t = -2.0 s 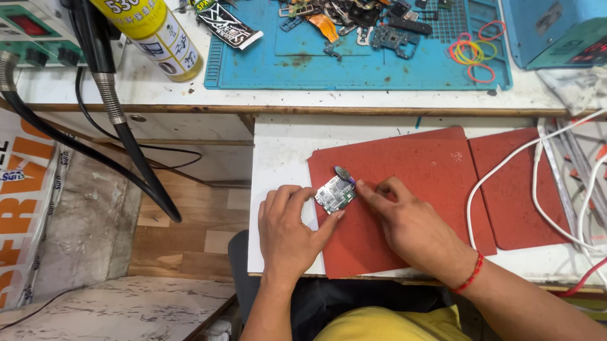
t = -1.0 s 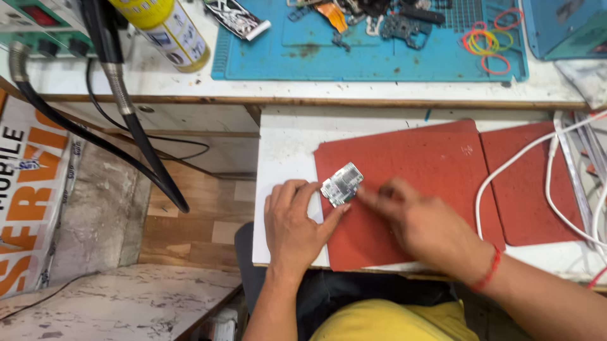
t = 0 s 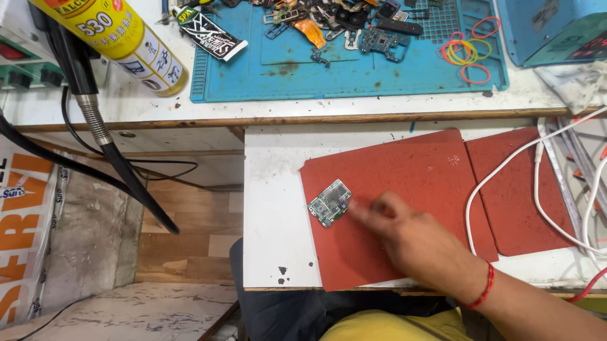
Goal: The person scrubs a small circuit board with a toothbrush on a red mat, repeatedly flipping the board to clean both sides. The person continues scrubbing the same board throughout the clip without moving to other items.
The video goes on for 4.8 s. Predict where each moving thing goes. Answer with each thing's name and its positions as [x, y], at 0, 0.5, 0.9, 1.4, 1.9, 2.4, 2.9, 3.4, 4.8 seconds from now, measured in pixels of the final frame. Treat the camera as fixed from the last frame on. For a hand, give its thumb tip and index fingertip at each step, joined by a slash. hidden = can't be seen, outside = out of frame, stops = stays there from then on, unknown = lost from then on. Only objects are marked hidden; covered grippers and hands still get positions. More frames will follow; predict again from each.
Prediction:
small green circuit board: [330, 203] [330, 203] [328, 199] [328, 194] [322, 200] [319, 203] [321, 205] [325, 202] [321, 194]
purple toothbrush: [344, 204] [333, 224] [345, 201] [331, 206] [336, 210] [334, 189] [335, 186] [321, 202] [347, 199]
left hand: [327, 303]/[299, 274] [337, 286]/[316, 249] [333, 226]/[312, 200] [330, 221]/[304, 202] [325, 229]/[300, 214] [324, 227]/[299, 210] [326, 227]/[299, 208] [330, 230]/[295, 198] [325, 222]/[299, 202]
right hand: [390, 231]/[348, 201] [383, 249]/[341, 221] [385, 233]/[349, 197] [378, 230]/[336, 202] [382, 233]/[342, 209] [375, 214]/[344, 189] [382, 211]/[344, 183] [370, 228]/[336, 205] [396, 228]/[355, 195]

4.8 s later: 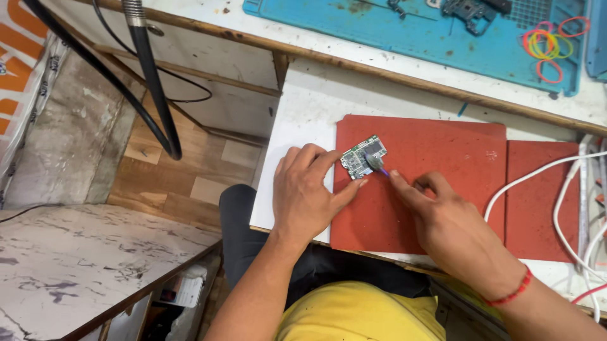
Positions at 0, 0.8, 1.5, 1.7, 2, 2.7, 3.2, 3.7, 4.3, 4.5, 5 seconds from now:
small green circuit board: [363, 157] [363, 161] [362, 162] [363, 170] [363, 165] [360, 166] [360, 164] [363, 157] [365, 162] stops
purple toothbrush: [382, 170] [370, 159] [358, 165] [370, 188] [382, 168] [383, 166] [368, 170] [359, 177] [378, 157] [410, 178] [399, 156]
right hand: [424, 211]/[392, 169] [413, 185]/[379, 160] [401, 195]/[371, 166] [413, 216]/[377, 181] [420, 200]/[391, 163] [414, 202]/[394, 166] [402, 209]/[372, 171] [397, 213]/[369, 176] [404, 212]/[376, 173] [427, 224]/[404, 180] [423, 211]/[394, 168]

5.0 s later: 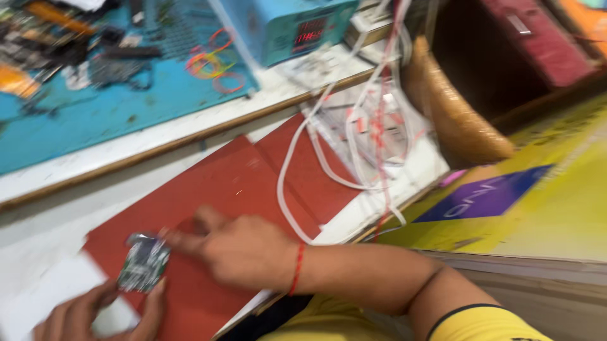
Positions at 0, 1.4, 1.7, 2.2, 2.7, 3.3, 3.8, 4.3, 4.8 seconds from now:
small green circuit board: [143, 264] [127, 277] [130, 272] [132, 275] [128, 272] [129, 276] [123, 272] [130, 272] [129, 276]
purple toothbrush: [155, 240] [147, 248] [154, 283] [159, 281] [149, 279] [149, 267] [149, 270] [152, 254] [156, 249]
left hand: [134, 295]/[92, 300] [143, 296]/[101, 296] [145, 296]/[98, 289] [153, 302]/[94, 290] [146, 298]/[100, 293] [145, 298]/[101, 293] [144, 300]/[96, 296] [144, 297]/[99, 292] [146, 296]/[105, 292]
right hand: [215, 266]/[161, 252] [210, 258]/[155, 249] [215, 268]/[162, 259] [211, 277]/[155, 275] [212, 269]/[156, 265] [200, 266]/[155, 256] [208, 252]/[154, 255] [209, 249]/[150, 250] [217, 259]/[157, 253]

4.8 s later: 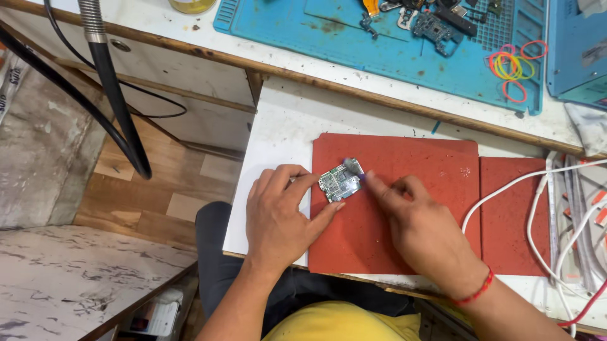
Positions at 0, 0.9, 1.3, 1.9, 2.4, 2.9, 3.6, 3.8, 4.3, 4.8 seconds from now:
purple toothbrush: [361, 175] [367, 163] [343, 197] [364, 181] [363, 174] [369, 170] [367, 172] [369, 166] [361, 182] [361, 168]
right hand: [399, 221]/[362, 179] [400, 207]/[367, 169] [389, 230]/[350, 191] [388, 215]/[367, 178] [389, 215]/[365, 176] [397, 216]/[372, 176] [396, 217]/[368, 177] [393, 206]/[372, 169] [395, 215]/[369, 176] [388, 212]/[362, 173]

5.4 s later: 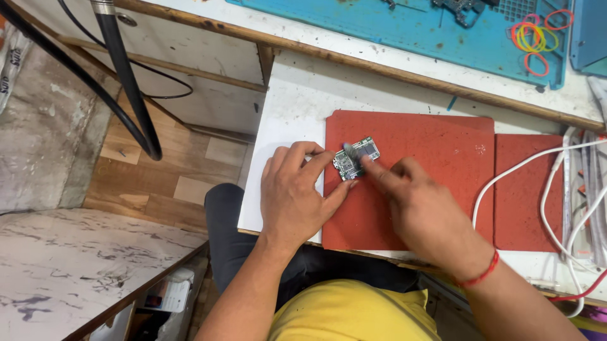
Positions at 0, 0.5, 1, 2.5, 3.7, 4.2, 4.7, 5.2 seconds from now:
purple toothbrush: [359, 160] [354, 166] [344, 165] [368, 163] [358, 175] [349, 172] [368, 160] [375, 164]
right hand: [401, 194]/[371, 155] [399, 195]/[365, 157] [388, 201]/[352, 163] [400, 201]/[368, 165] [402, 198]/[369, 163] [394, 198]/[362, 163] [402, 194]/[379, 160] [406, 199]/[379, 165]

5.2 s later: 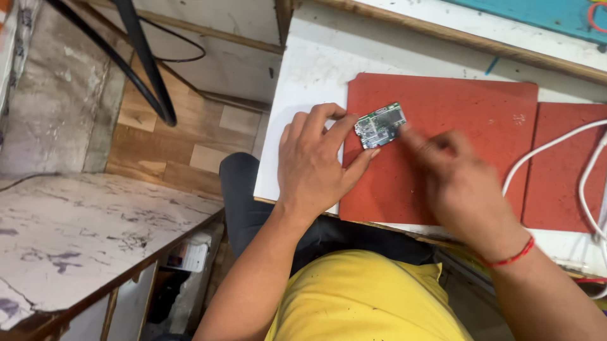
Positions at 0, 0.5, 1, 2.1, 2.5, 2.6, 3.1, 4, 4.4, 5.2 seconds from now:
purple toothbrush: [398, 126] [399, 114] [401, 115] [392, 118] [378, 150] [371, 134] [388, 135] [376, 136] [382, 124] [375, 146]
right hand: [430, 164]/[403, 127] [426, 159]/[398, 124] [426, 167]/[400, 127] [435, 155]/[394, 125] [424, 186]/[383, 144] [414, 173]/[380, 135] [422, 169]/[397, 128] [421, 170]/[389, 127] [415, 168]/[385, 129] [420, 182]/[389, 138]

